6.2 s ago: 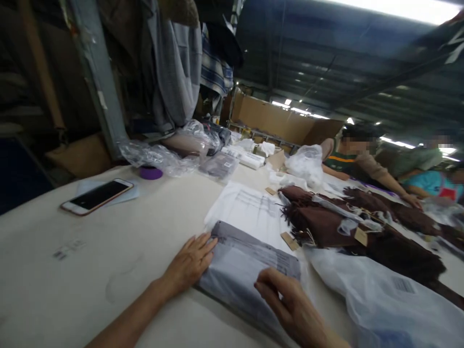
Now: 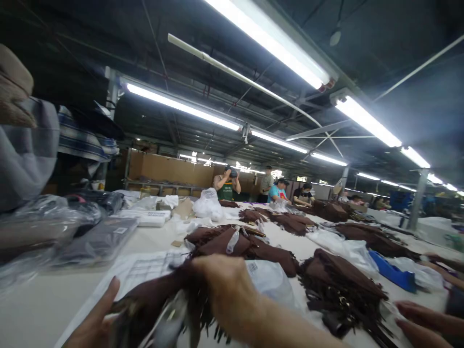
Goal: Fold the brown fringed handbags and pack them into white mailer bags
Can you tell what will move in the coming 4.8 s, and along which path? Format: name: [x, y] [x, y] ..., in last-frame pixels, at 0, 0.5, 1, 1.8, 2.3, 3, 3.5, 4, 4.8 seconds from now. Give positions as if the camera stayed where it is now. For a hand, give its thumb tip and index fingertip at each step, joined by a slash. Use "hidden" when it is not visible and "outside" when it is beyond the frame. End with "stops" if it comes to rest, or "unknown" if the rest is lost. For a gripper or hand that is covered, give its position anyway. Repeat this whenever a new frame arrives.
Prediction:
brown fringed handbag: [163, 300] outside outside outside outside [143, 338] [155, 285] outside outside
right hand: [202, 277]/[188, 281] outside [170, 340]/[190, 323] outside/[173, 322] [198, 347]/[196, 341] [204, 291]/[207, 291] [207, 267]/[206, 268] outside outside

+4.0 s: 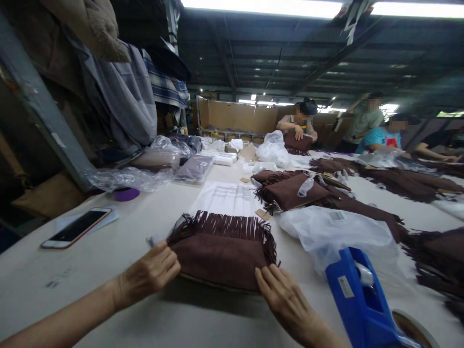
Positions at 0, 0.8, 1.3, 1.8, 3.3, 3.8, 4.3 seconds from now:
brown fringed handbag: [220, 256] [214, 279] [215, 279] [214, 286] [218, 280] [215, 281] [215, 283]
left hand: [173, 257]/[175, 265] [241, 315]/[250, 297] [220, 297]/[246, 283] [225, 317]/[245, 304] [127, 283]/[152, 268] [131, 271]/[147, 264] [118, 332]/[140, 307]
right hand: [272, 278]/[256, 268] [293, 281]/[285, 276] [268, 317]/[268, 304] unknown

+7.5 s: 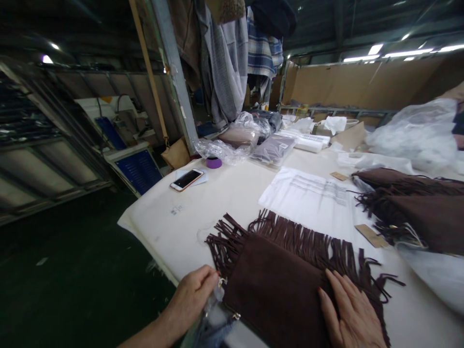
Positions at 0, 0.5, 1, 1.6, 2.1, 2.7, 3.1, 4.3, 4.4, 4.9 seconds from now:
brown fringed handbag: [286, 285] [283, 283] [282, 277] [300, 291] [312, 301] [304, 277] [307, 253] [300, 310] [303, 312] [299, 279]
left hand: [221, 274]/[218, 291] [233, 274]/[239, 307] [229, 241]/[256, 252] [294, 318]/[286, 259] [303, 291]/[302, 259] [271, 225]/[263, 240] [295, 225]/[301, 235] [237, 328]/[256, 283] [232, 326]/[240, 273] [241, 285]/[239, 240]

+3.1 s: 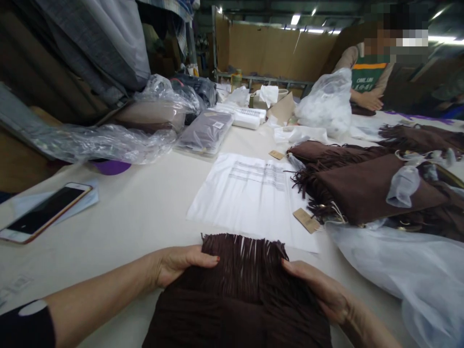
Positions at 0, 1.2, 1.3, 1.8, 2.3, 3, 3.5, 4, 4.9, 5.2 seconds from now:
brown fringed handbag: [239, 304] hidden hidden outside outside outside outside outside outside outside
left hand: [220, 266]/[234, 267] outside outside outside/[135, 323] outside outside outside outside outside outside
right hand: [281, 266]/[269, 279] outside outside outside outside outside outside outside outside outside

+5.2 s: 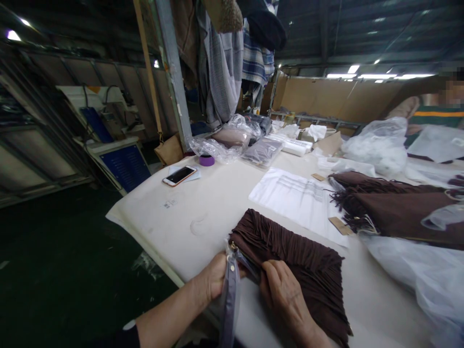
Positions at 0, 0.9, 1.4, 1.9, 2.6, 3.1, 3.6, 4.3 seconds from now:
brown fringed handbag: [290, 261] [287, 262] [386, 295] stops
crumpled white plastic bag with barcode: [420, 276] [420, 276] [420, 276] outside outside outside outside outside
left hand: [246, 255]/[248, 250] [260, 289]/[259, 315] unknown
right hand: [267, 273]/[259, 270] [271, 317]/[274, 299] unknown

